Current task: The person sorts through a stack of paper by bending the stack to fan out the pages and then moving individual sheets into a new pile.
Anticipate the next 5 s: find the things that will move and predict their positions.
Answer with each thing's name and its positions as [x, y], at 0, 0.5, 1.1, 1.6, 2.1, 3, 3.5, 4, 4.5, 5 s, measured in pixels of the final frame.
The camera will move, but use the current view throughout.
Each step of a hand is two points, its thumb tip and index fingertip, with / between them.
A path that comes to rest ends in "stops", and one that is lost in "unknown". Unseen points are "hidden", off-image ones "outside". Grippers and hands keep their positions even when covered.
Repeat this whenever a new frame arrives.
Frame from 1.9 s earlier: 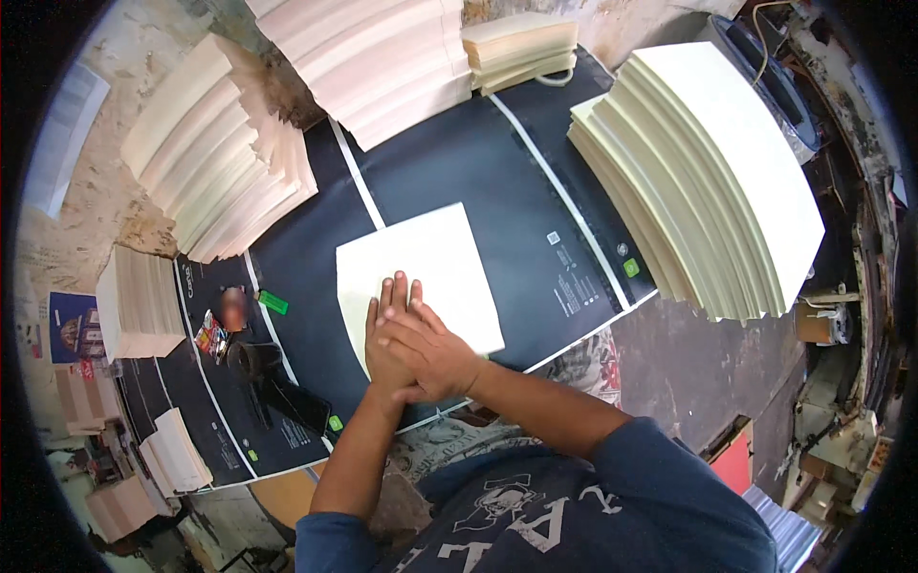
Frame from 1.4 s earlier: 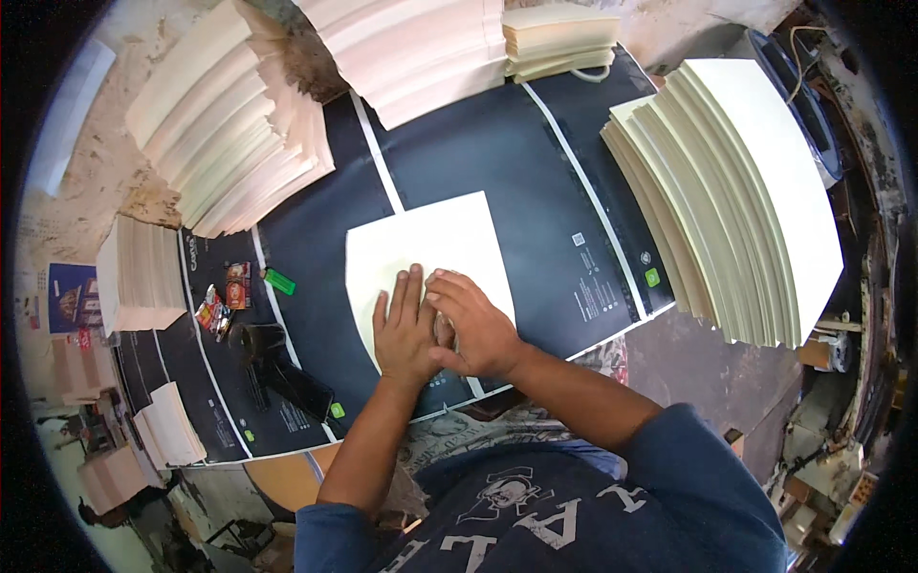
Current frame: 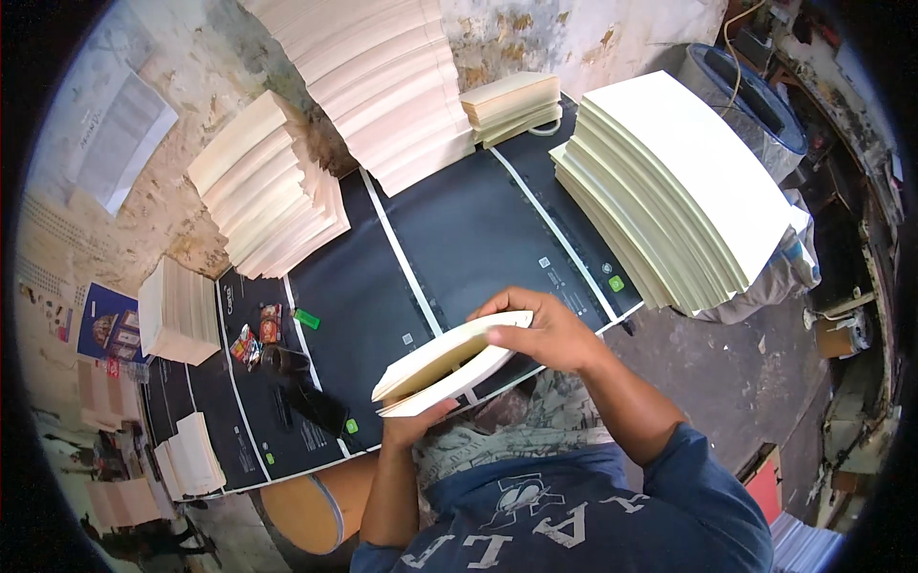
stack of folded cream paper: [450, 364] [457, 363] [453, 322] [445, 355] [445, 364] [443, 355] [448, 356] [445, 361] [434, 378] [431, 374]
left hand: [454, 402]/[435, 367] [456, 415]/[412, 390] [430, 391]/[425, 382] [422, 371]/[420, 363] [429, 374]/[419, 365] [414, 375]/[414, 369] [424, 368]/[429, 359] [425, 380]/[426, 366] [401, 416]/[399, 395] [404, 413]/[398, 381]
right hand: [494, 352]/[478, 317] [500, 375]/[485, 340] [482, 343]/[481, 327] [473, 341]/[481, 313] [436, 315]/[439, 256] [631, 393]/[516, 415] [522, 572]/[474, 571] [530, 328]/[525, 341] [522, 320]/[528, 333] [501, 345]/[515, 337]

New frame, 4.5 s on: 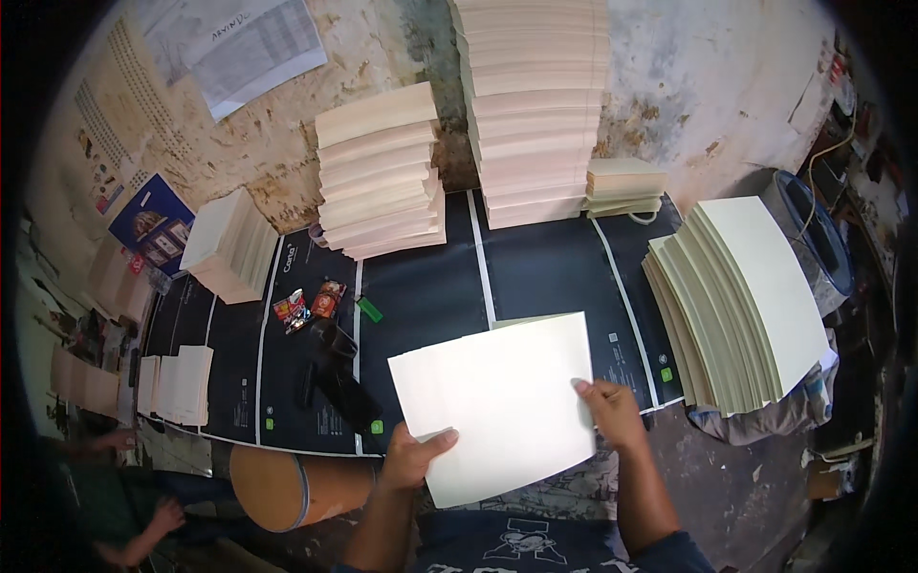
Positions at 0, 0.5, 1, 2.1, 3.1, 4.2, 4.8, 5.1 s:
stack of folded cream paper: [491, 408] [490, 403] [464, 412] [487, 409] [485, 401] [481, 407] [470, 407] [482, 404]
folded cream paper sheet: hidden hidden [568, 373] [613, 327] hidden hidden hidden hidden
folded cream paper sheet: hidden hidden hidden [565, 376] [604, 350] hidden hidden hidden
folded cream paper sheet: hidden hidden hidden hidden hidden hidden [540, 377] [600, 339]
right hand: [585, 381]/[583, 395] [563, 397]/[572, 394] [595, 382]/[605, 380] [594, 380]/[611, 362] [579, 384]/[596, 363] [586, 356]/[594, 343] [576, 370]/[584, 366] [559, 382]/[574, 374]

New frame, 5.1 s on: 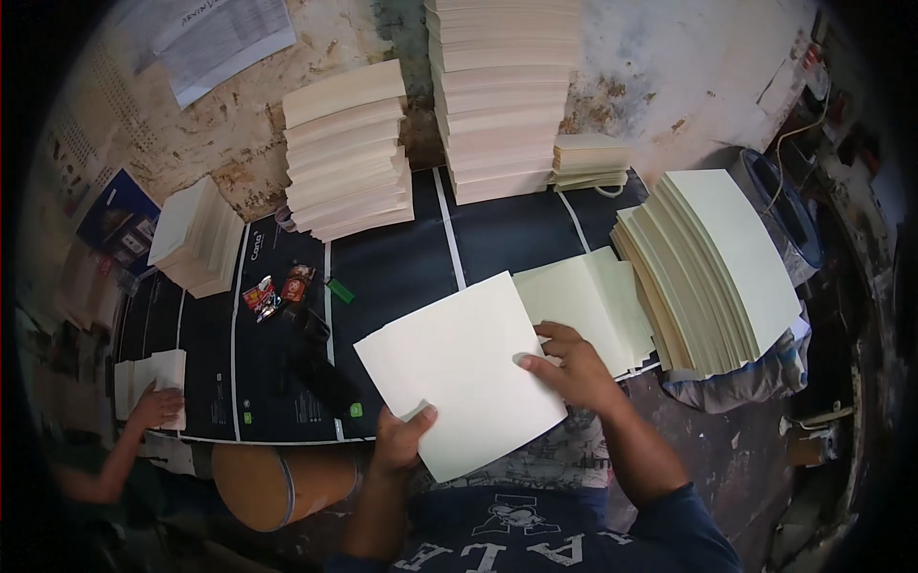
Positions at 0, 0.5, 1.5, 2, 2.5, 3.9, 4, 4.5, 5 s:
stack of folded cream paper: [462, 377] [440, 381] [427, 380] [445, 372] [433, 377] [443, 376] [436, 379] [419, 377] [443, 381]
folded cream paper sheet: hidden hidden hidden hidden hidden hidden [498, 349] [526, 329] [551, 294]
left hand: [428, 407]/[426, 380] [421, 409]/[418, 381] [390, 416]/[383, 380] [410, 410]/[404, 378] [410, 411]/[402, 376] [414, 411]/[408, 381] [410, 411]/[404, 383] [393, 414]/[388, 382] [417, 416]/[414, 389]
right hand: [538, 352]/[552, 344] [569, 329]/[583, 332] [558, 337]/[555, 310] [527, 351]/[533, 343] [545, 336]/[555, 333] [521, 347]/[533, 334] [535, 337]/[545, 337] [550, 324]/[564, 301] [517, 350]/[524, 335]

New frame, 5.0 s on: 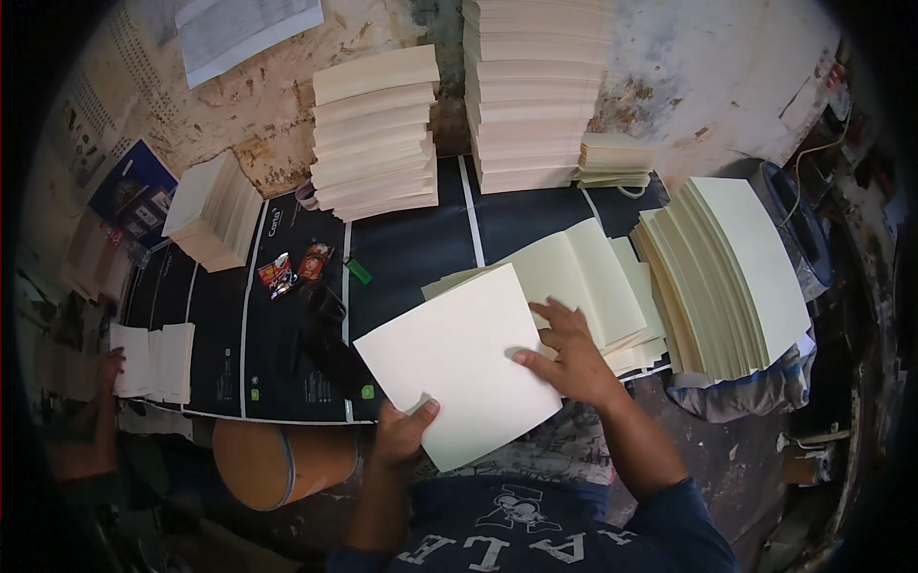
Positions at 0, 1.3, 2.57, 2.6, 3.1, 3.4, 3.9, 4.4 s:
stack of folded cream paper: [459, 367] [440, 368] [423, 369] [429, 366] [439, 363] [428, 360] [448, 362] [444, 366]
folded cream paper sheet: hidden hidden [529, 317] [551, 303] [560, 303] hidden hidden hidden
left hand: [432, 401]/[429, 373] [411, 405]/[405, 372] [407, 399]/[405, 372] [404, 400]/[403, 372] [407, 398]/[405, 366] [393, 397]/[392, 365] [413, 399]/[410, 365] [414, 400]/[409, 366]
right hand: [534, 341]/[542, 326] [619, 387]/[630, 374] [548, 325]/[564, 309] [566, 313]/[585, 298] [542, 329]/[561, 308] [568, 305]/[588, 278] [522, 347]/[533, 321] [560, 312]/[579, 296]

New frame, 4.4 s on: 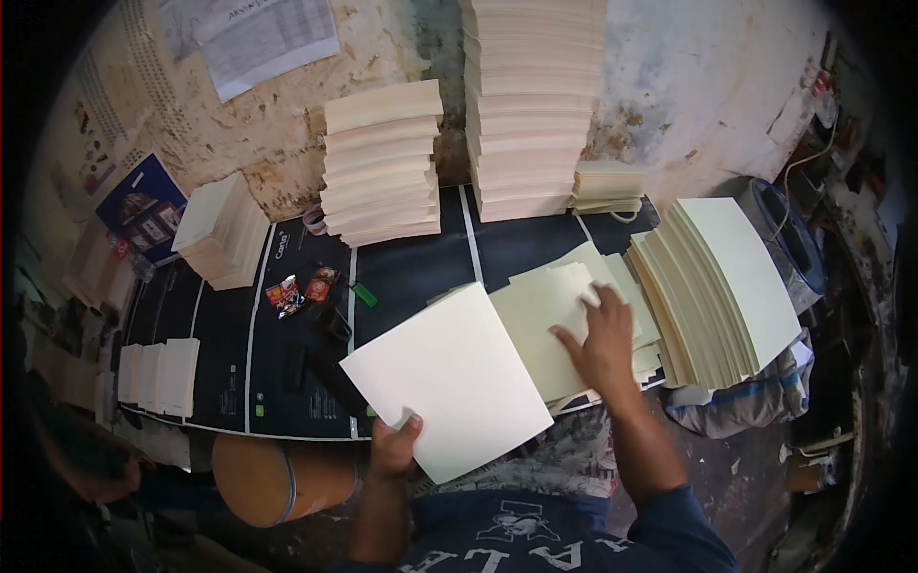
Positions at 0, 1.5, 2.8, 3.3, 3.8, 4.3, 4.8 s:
stack of folded cream paper: [449, 382] [439, 376] [410, 379] [410, 385] [411, 379] [388, 394] [431, 388]
folded cream paper sheet: hidden hidden [521, 348] [475, 366] [463, 378] [482, 366] [536, 334]
left hand: [420, 414]/[415, 382] [407, 405]/[405, 376] [397, 409]/[391, 375] [411, 409]/[402, 372] [411, 404]/[426, 373] [367, 418]/[369, 384] [390, 410]/[392, 378]
right hand: [557, 331]/[576, 316] [588, 315]/[602, 306] [551, 335]/[555, 336] [527, 349]/[529, 371] [520, 354]/[516, 365] [531, 342]/[540, 348] [541, 343]/[549, 315]

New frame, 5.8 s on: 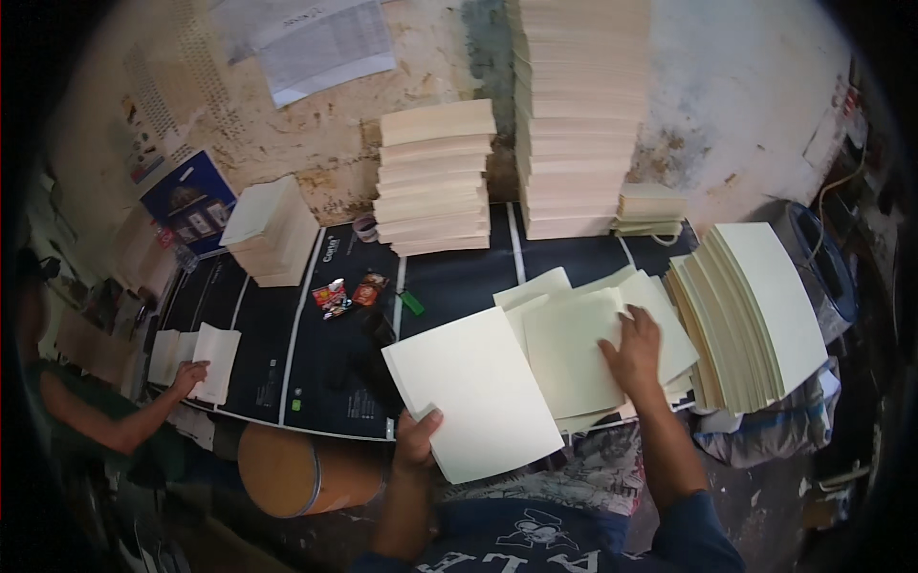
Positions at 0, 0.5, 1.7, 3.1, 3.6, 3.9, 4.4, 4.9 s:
stack of folded cream paper: [473, 394] [474, 397] [493, 393] [465, 406] [454, 403] [462, 397] [462, 395] [473, 388]
folded cream paper sheet: hidden [572, 358] [574, 331] hidden hidden hidden hidden hidden
folded cream paper sheet: hidden hidden hidden [500, 399] [507, 396] [576, 347] [603, 311] hidden
left hand: [442, 411]/[446, 386] [434, 410]/[442, 386] [456, 409]/[462, 385] [441, 418]/[470, 393] [457, 405]/[471, 389] [422, 404]/[430, 383] [415, 404]/[424, 378] [427, 396]/[435, 374]
right hand: [589, 342]/[606, 327] [594, 340]/[606, 324] [579, 343]/[580, 332] [538, 377]/[529, 389] [541, 376]/[532, 387] [597, 346]/[603, 334] [582, 357]/[591, 341] [572, 355]/[595, 326]

